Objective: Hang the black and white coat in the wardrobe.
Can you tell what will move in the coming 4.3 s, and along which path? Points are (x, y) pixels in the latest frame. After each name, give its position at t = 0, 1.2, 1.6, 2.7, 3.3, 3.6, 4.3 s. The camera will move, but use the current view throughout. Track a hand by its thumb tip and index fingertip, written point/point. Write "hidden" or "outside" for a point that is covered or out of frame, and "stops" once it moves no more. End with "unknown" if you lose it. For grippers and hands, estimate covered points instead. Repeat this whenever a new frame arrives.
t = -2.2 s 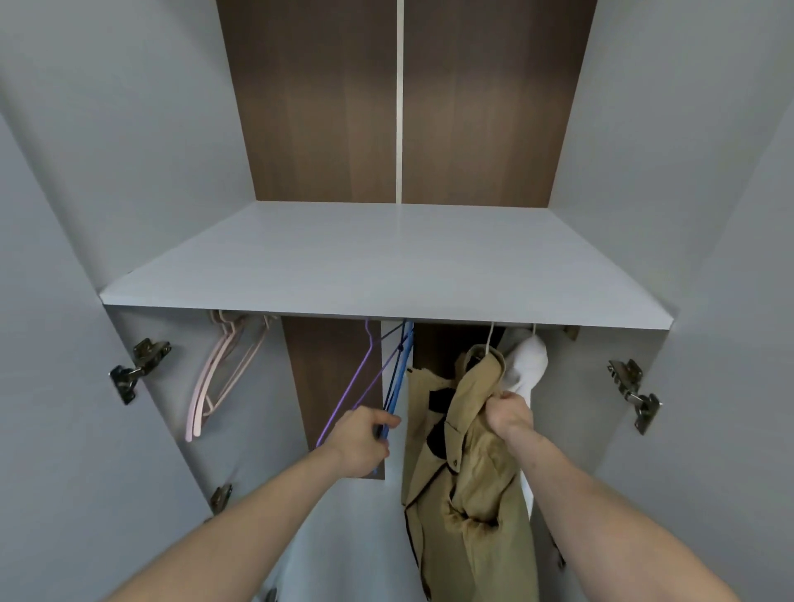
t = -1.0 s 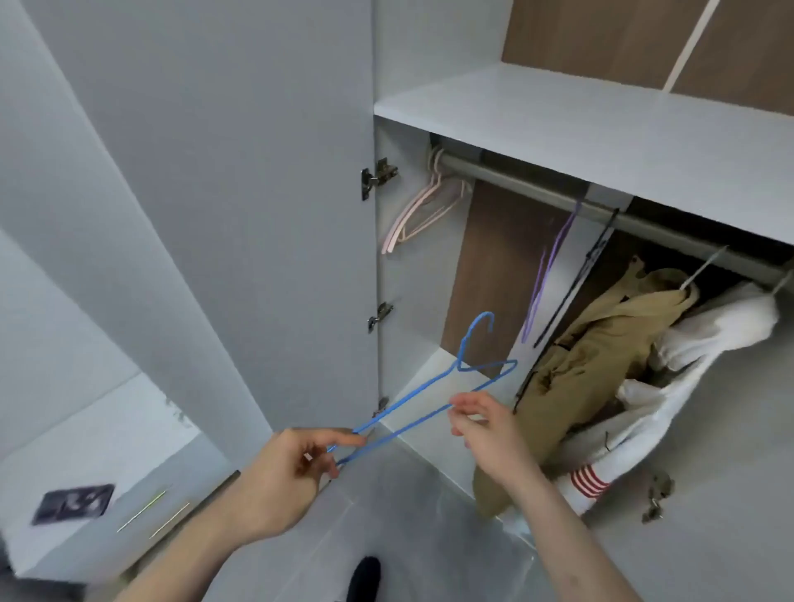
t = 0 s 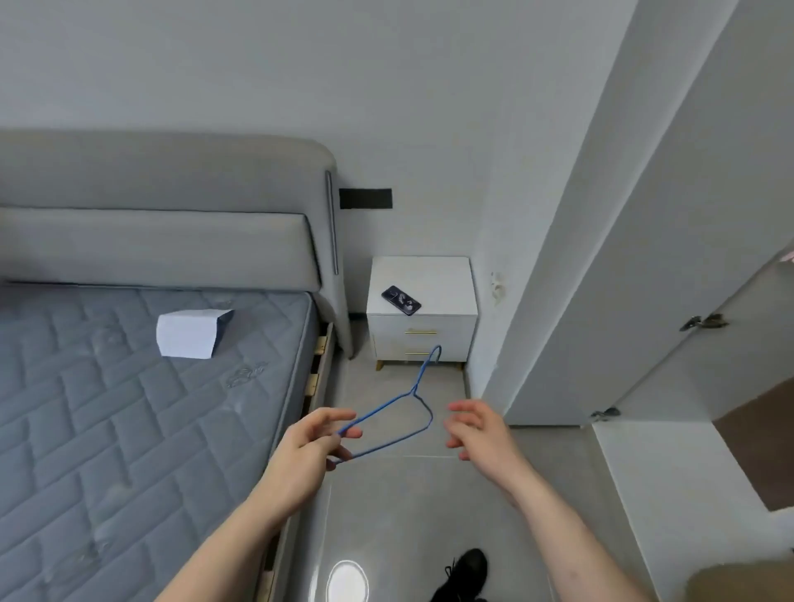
blue hanger: (397, 416) outside outside outside outside hidden outside
left hand: (327, 445)/(353, 421) outside outside outside unknown
right hand: (447, 426)/(445, 413) outside outside outside unknown

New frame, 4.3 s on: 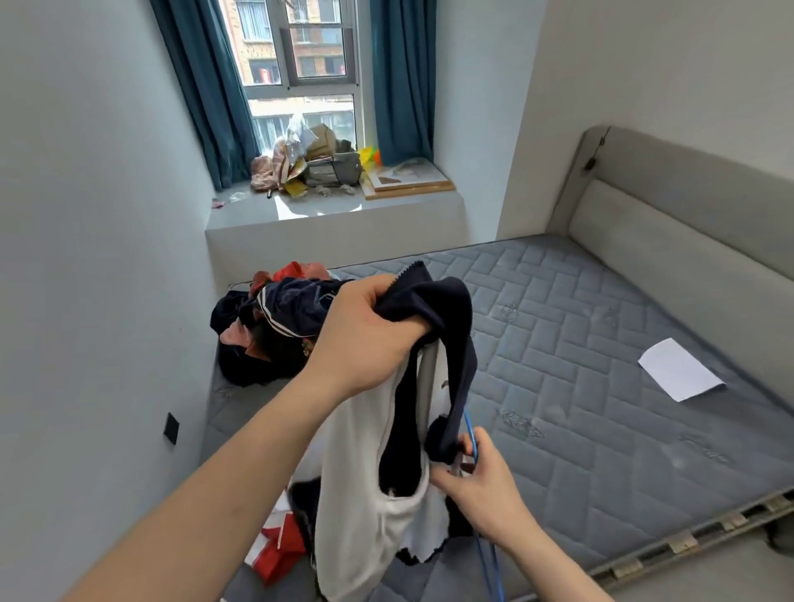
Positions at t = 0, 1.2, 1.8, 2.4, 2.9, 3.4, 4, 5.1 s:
blue hanger: (474, 453) (462, 400) (488, 348) (461, 397) (460, 387) (424, 397) (455, 366) (467, 342)
black and white coat: (385, 453) (376, 471) (412, 471) (339, 475) (348, 459) (346, 429) (364, 400) (335, 412)
left hand: (429, 314)/(418, 320) (407, 342)/(364, 355) (350, 394)/(356, 396) (325, 338)/(312, 357) (294, 317)/(281, 340) (325, 297)/(325, 321) (392, 424)/(417, 372) (363, 274)/(352, 283)
right hand: (426, 466)/(460, 460) (408, 436)/(439, 410) (464, 381)/(495, 378) (493, 397)/(473, 413) (506, 382)/(485, 401) (457, 381)/(454, 411) (469, 351)/(486, 390) (403, 448)/(411, 421)

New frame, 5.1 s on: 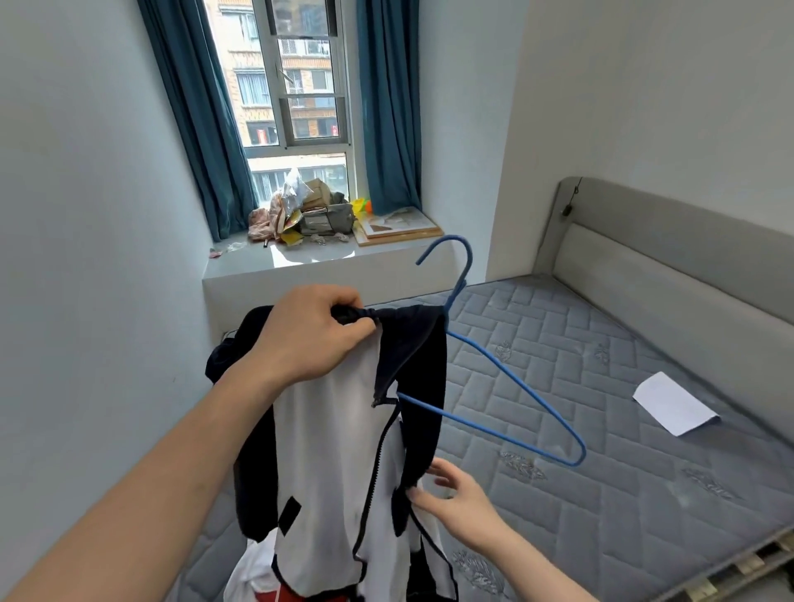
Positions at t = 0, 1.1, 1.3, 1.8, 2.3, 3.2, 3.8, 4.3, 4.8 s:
blue hanger: (465, 379) (406, 354) (404, 345) (411, 295) (554, 317) outside hidden hidden hidden
black and white coat: (341, 453) (388, 449) (402, 429) (416, 396) (496, 415) outside hidden hidden hidden
left hand: (369, 319)/(359, 327) (323, 332)/(317, 337) (322, 332)/(328, 332) (343, 299)/(329, 312) (451, 299)/(437, 307) outside unknown
right hand: (408, 488)/(414, 461) (519, 340)/(512, 352) (518, 267)/(508, 280) (503, 354)/(498, 349) (638, 351)/(628, 370) outside unknown

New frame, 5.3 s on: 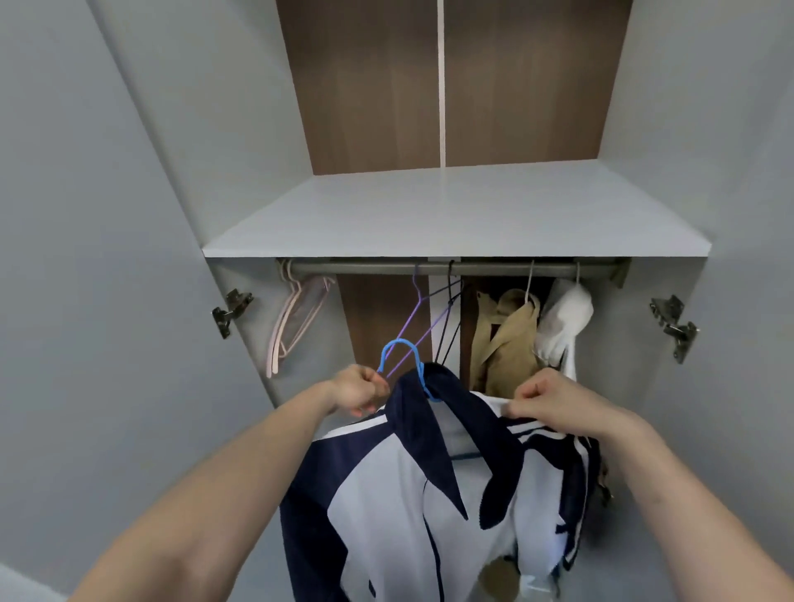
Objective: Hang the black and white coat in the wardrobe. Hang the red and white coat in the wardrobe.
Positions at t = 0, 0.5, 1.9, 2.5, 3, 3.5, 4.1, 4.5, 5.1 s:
blue hanger: (437, 410) (447, 378) (462, 274) (469, 281) (466, 280) (466, 280) hidden hidden hidden
black and white coat: (434, 496) (470, 472) (448, 406) (477, 412) (474, 415) (459, 417) (459, 417) hidden hidden
black hanger: (447, 317) (447, 317) (388, 325) (404, 328) (395, 315) (389, 375) outside outside hidden
purple hanger: (416, 325) (416, 325) (376, 333) (367, 329) (367, 329) (367, 329) (367, 329) hidden hidden
left hand: (377, 392)/(383, 396) (424, 369)/(427, 364) (362, 363)/(360, 366) (379, 359)/(382, 364) (383, 339)/(383, 345) (361, 433)/(363, 441) outside outside unknown
right hand: (502, 411)/(540, 413) (507, 389)/(543, 393) (466, 330)/(462, 337) (475, 335)/(471, 351) (468, 358)/(471, 364) (432, 390)/(436, 366) outside outside unknown

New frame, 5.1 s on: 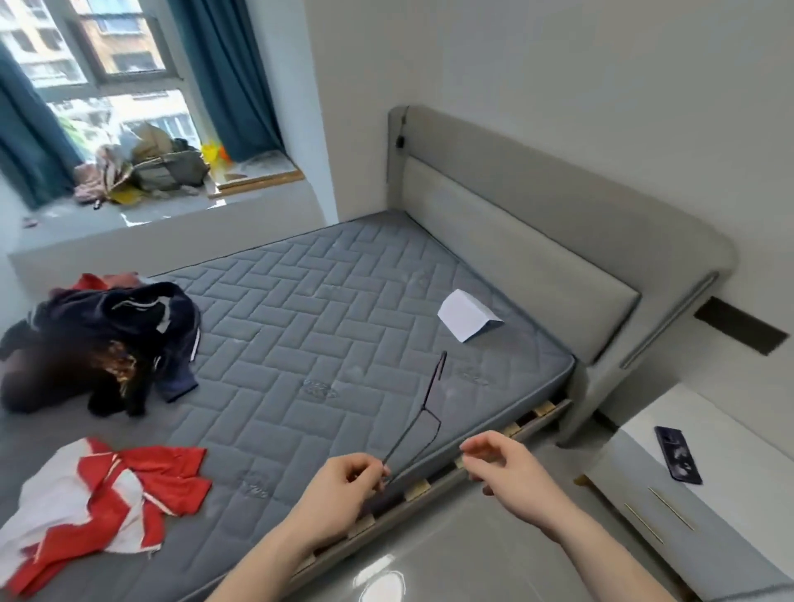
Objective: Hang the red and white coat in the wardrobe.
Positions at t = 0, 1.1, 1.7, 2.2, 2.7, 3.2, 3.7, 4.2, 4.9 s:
black hanger: (418, 426) (231, 368) (161, 396) (161, 403) (171, 415) (87, 421) outside outside outside
red and white coat: (99, 503) (99, 503) (99, 503) (99, 503) (85, 492) (3, 467) outside (12, 415) (77, 426)
left hand: (375, 462)/(385, 483) (209, 421)/(220, 429) (37, 516)/(41, 517) (79, 500)/(87, 500) (83, 481)/(85, 474) outside outside (10, 406)/(11, 368) (26, 392)/(36, 381)
right hand: (461, 460)/(458, 454) (218, 401)/(226, 393) (166, 398)/(161, 393) (164, 404)/(160, 400) (176, 420)/(173, 417) (69, 442)/(75, 424) outside outside outside

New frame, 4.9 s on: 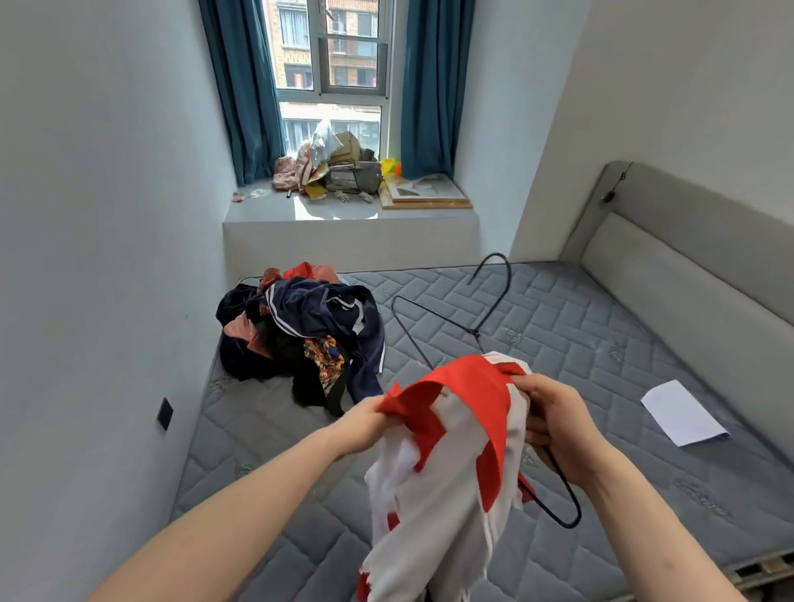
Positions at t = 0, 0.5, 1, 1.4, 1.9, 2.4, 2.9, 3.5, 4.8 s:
black hanger: (490, 354) (528, 418) (435, 436) (452, 370) (431, 378) (431, 408) (480, 325) (435, 359) (453, 339)
red and white coat: (447, 472) (403, 438) (374, 413) (349, 417) (327, 412) (352, 400) (386, 397) (345, 442) (394, 386)
left hand: (401, 416)/(415, 408) (365, 328)/(353, 333) (390, 295)/(379, 306) (339, 306)/(327, 325) (323, 295)/(297, 315) (340, 282)/(320, 299) (322, 312)/(326, 311) (301, 321)/(301, 312) (384, 289)/(400, 262)
right hand: (504, 388)/(530, 401) (507, 404)/(500, 415) (387, 418)/(406, 404) (415, 382)/(421, 380) (412, 376)/(416, 388) (417, 377)/(408, 390) (468, 315)/(460, 324) (470, 355)/(467, 376) (451, 321)/(487, 358)

